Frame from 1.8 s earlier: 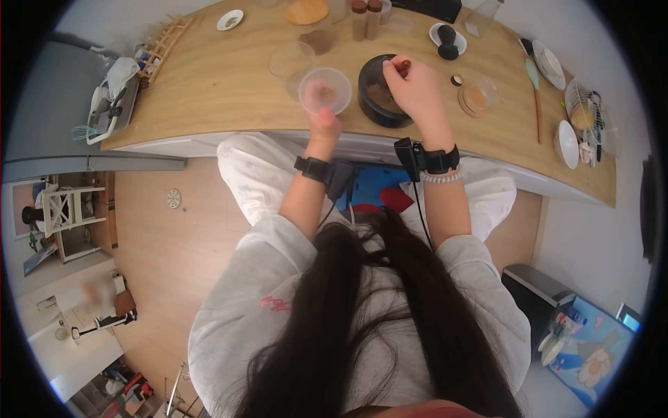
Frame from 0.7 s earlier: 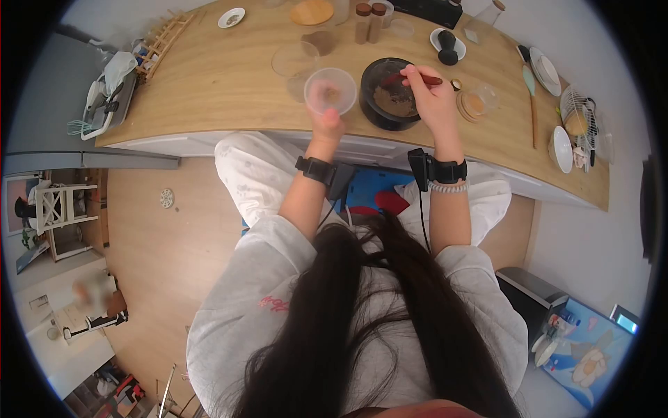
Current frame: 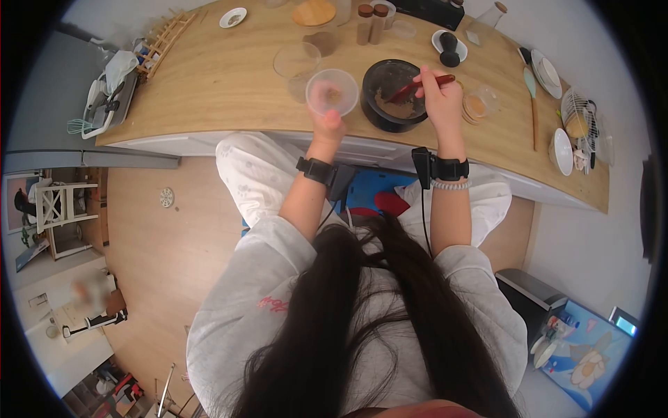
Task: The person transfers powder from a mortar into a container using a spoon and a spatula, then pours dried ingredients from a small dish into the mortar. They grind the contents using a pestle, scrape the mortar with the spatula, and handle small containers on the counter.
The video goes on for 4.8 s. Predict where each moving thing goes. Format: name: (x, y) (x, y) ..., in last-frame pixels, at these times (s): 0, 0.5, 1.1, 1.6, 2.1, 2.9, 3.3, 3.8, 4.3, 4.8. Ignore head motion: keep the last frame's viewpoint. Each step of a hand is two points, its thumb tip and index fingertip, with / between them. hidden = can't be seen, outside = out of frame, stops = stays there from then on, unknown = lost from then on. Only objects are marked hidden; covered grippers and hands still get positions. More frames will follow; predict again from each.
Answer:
red silicone spatula: (416, 86) (421, 86) (426, 85) (425, 79) (414, 79) (414, 89) (417, 87) (418, 98) (418, 99) (423, 104)
right hand: (422, 69)/(415, 79) (424, 69)/(421, 80) (427, 65)/(424, 80) (419, 61)/(418, 74) (418, 63)/(411, 73) (422, 76)/(415, 85) (425, 76)/(417, 86) (427, 89)/(419, 94) (422, 98)/(416, 100) (423, 103)/(424, 105)

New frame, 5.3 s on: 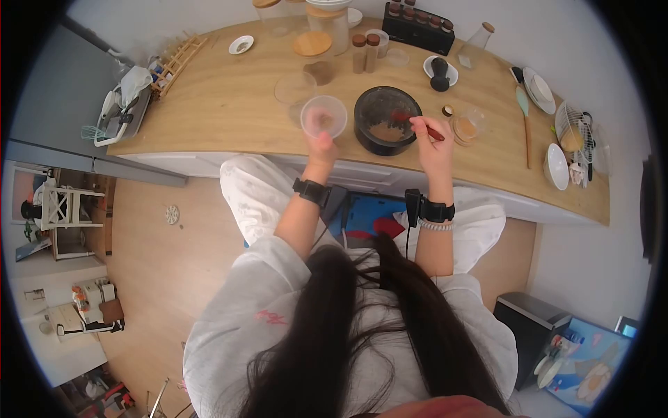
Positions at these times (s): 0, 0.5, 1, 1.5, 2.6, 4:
red silicone spatula: (416, 123) (409, 120) (406, 119) (405, 115) (407, 116) (421, 129)
left hand: (324, 132)/(328, 115) (325, 135)/(325, 114) (324, 134)/(325, 113) (325, 133)/(328, 114) (341, 135)/(338, 110) (342, 137)/(339, 113)
right hand: (415, 122)/(415, 121) (405, 119)/(406, 122) (401, 115)/(402, 121) (403, 111)/(404, 113) (414, 106)/(409, 108) (445, 125)/(428, 129)

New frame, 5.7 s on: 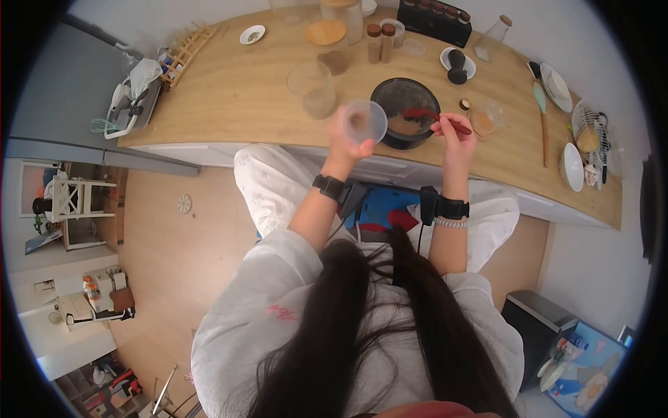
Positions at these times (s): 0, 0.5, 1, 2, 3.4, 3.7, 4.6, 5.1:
translucent plastic funnel on a small jar: (363, 122) (358, 124) (362, 124) (358, 128) (386, 133) (385, 135) (362, 132) (350, 126)
left hand: (375, 141)/(361, 109) (368, 148)/(355, 109) (371, 142)/(360, 113) (365, 147)/(360, 114) (396, 155)/(378, 124) (391, 144)/(378, 127) (368, 133)/(365, 125) (364, 128)/(362, 119)
right hand: (443, 118)/(442, 115) (445, 119)/(443, 115) (444, 119)/(443, 115) (450, 119)/(444, 113) (378, 150)/(396, 105) (370, 150)/(384, 109) (351, 144)/(358, 109) (340, 138)/(341, 105)

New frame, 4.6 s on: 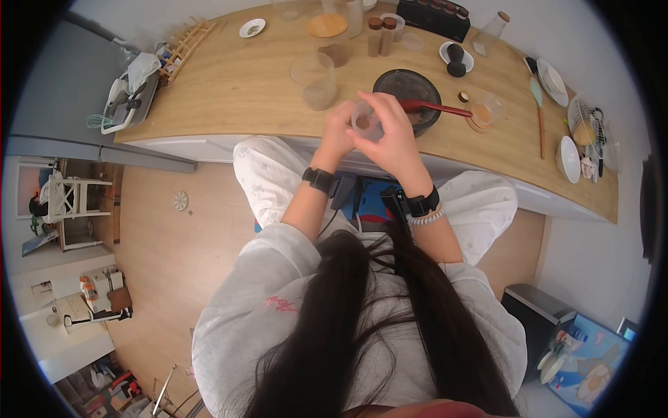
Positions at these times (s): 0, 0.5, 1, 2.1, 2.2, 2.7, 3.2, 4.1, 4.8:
translucent plastic funnel on a small jar: (366, 120) (354, 114) (354, 114) (355, 111) (358, 111) (358, 113) (357, 112) (355, 112) (350, 106)
left hand: (371, 122)/(368, 114) (367, 117)/(364, 108) (366, 118)/(364, 109) (367, 116)/(365, 103) (367, 116)/(365, 104) (371, 116)/(367, 105) (368, 116)/(364, 104) (368, 115)/(364, 105) (367, 111)/(364, 99)
right hand: (356, 131)/(364, 96) (345, 125)/(347, 92) (343, 124)/(346, 91) (345, 121)/(347, 89) (346, 121)/(348, 89) (347, 124)/(349, 92) (347, 122)/(348, 90) (347, 123)/(346, 92) (345, 113)/(342, 84)

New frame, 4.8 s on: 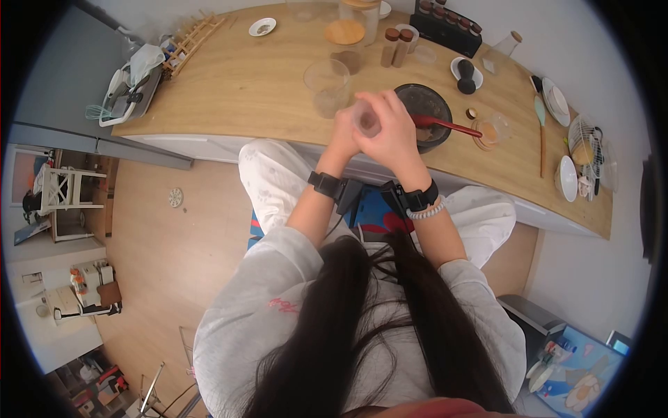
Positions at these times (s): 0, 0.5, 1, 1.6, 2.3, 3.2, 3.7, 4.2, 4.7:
translucent plastic funnel on a small jar: (366, 119) (367, 116) (372, 122) (370, 120) (370, 122) (374, 116) (373, 116) (382, 118) (382, 116)
left hand: (381, 125)/(378, 112) (393, 120)/(389, 106) (398, 129)/(390, 114) (398, 122)/(389, 113) (402, 126)/(386, 109) (403, 129)/(372, 102) (396, 129)/(368, 103) (399, 137)/(369, 102) (400, 136)/(369, 101)
right hand: (362, 127)/(362, 98) (363, 126)/(362, 96) (362, 133)/(368, 99) (369, 114)/(372, 90) (360, 119)/(363, 98) (362, 118)/(378, 71) (364, 118)/(379, 73) (429, 114)/(432, 91) (468, 122)/(471, 119)

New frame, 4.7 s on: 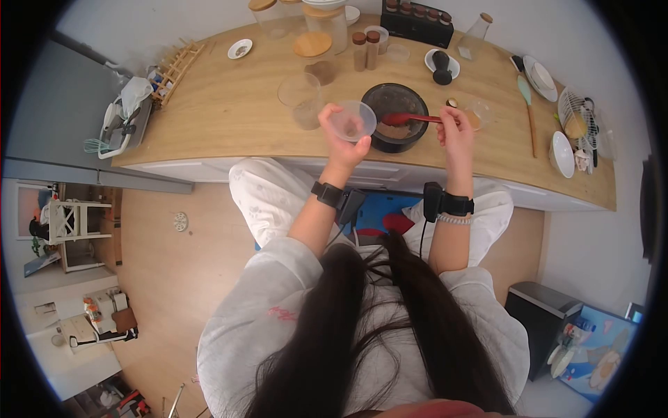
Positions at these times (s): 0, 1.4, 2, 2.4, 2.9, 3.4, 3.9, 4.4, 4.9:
red silicone spatula: (421, 118) (410, 117) (415, 117) (423, 113) (418, 123) (413, 129) (414, 131) (405, 136) (394, 136)
right hand: (442, 112)/(446, 108) (415, 115)/(415, 112) (420, 115)/(420, 114) (425, 122)/(427, 115) (418, 127)/(421, 122) (416, 134)/(417, 128) (415, 137)/(417, 129) (403, 136)/(408, 136) (379, 124)/(396, 138)

